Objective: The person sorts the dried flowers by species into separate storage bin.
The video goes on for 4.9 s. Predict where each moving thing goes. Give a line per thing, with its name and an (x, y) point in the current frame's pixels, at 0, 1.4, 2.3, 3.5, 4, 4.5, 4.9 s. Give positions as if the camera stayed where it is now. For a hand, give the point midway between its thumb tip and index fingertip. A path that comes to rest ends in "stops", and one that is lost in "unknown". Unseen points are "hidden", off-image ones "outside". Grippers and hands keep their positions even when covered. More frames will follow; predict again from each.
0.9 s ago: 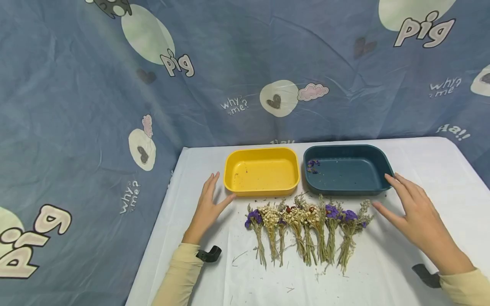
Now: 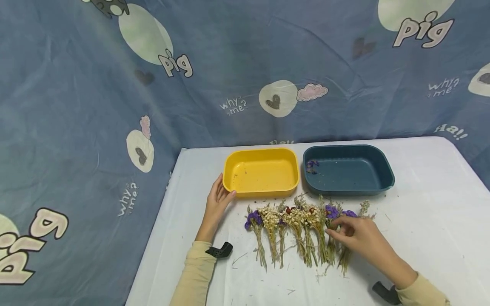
white dried flower bunch: (318, 228) (319, 227) (318, 216) (292, 177) (281, 168) (273, 166) (269, 170)
right hand: (320, 229) (315, 231) (314, 215) (285, 179) (275, 170) (267, 168) (263, 171)

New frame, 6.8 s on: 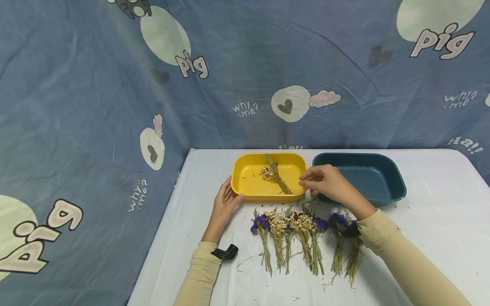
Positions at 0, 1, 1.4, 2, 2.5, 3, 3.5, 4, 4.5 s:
right hand: (292, 182) (305, 220) (303, 233) (301, 239) (298, 245) (295, 246) (297, 245) (306, 244) (306, 245)

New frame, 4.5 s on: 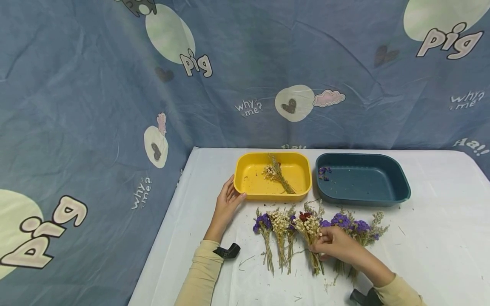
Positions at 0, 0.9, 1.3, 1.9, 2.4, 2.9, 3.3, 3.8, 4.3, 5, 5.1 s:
white dried flower bunch with red bloom: (310, 235) (306, 223) (306, 211) (298, 190) (288, 180) (278, 177) (273, 179) (272, 181) stops
right hand: (308, 245) (301, 231) (301, 217) (296, 198) (287, 186) (275, 181) stops

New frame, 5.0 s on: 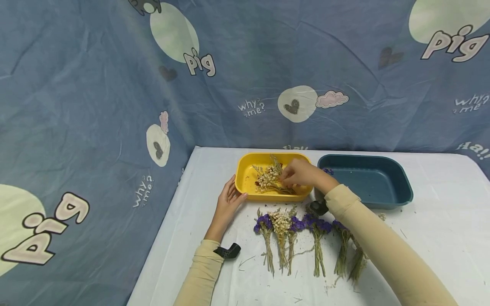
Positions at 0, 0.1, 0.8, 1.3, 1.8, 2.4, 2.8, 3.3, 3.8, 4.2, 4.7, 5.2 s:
cream dried flower bunch: (282, 235) (282, 235) (282, 235) (282, 235) (282, 235) (282, 235) (283, 235) (285, 237) (284, 239) (284, 237) (290, 220) (301, 196)
right hand: (274, 182) (274, 183) (276, 202) (278, 221) (279, 238) (276, 249) (277, 249) (279, 250) (280, 251) (280, 248) (287, 231) (297, 210)

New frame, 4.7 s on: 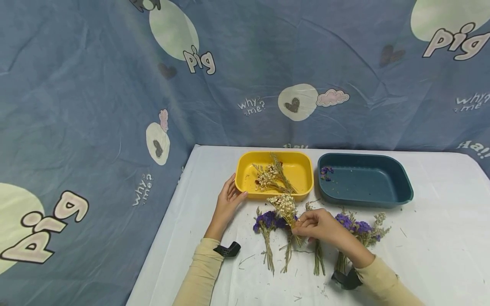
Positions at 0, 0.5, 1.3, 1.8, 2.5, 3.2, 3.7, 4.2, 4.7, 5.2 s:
cream dried flower bunch: (290, 219) (301, 195) (294, 178) (289, 176) (282, 176) stops
right hand: (287, 230) (298, 209) (294, 187) (292, 181) (283, 181) (286, 176) (302, 175) (321, 184) (352, 204) (371, 228)

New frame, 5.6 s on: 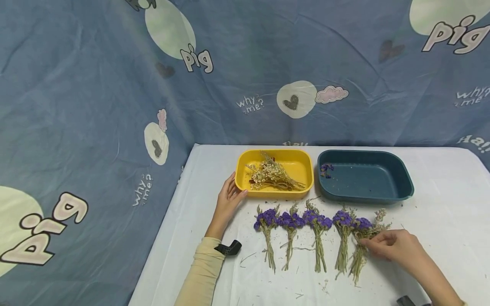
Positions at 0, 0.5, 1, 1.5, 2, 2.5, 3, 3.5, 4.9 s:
purple dried flower bunch: (363, 237) (366, 237) (381, 235) (387, 237) stops
right hand: (358, 243) (359, 242) (371, 240) (378, 243) (374, 239) (354, 247) (358, 245) (359, 246) (353, 236)

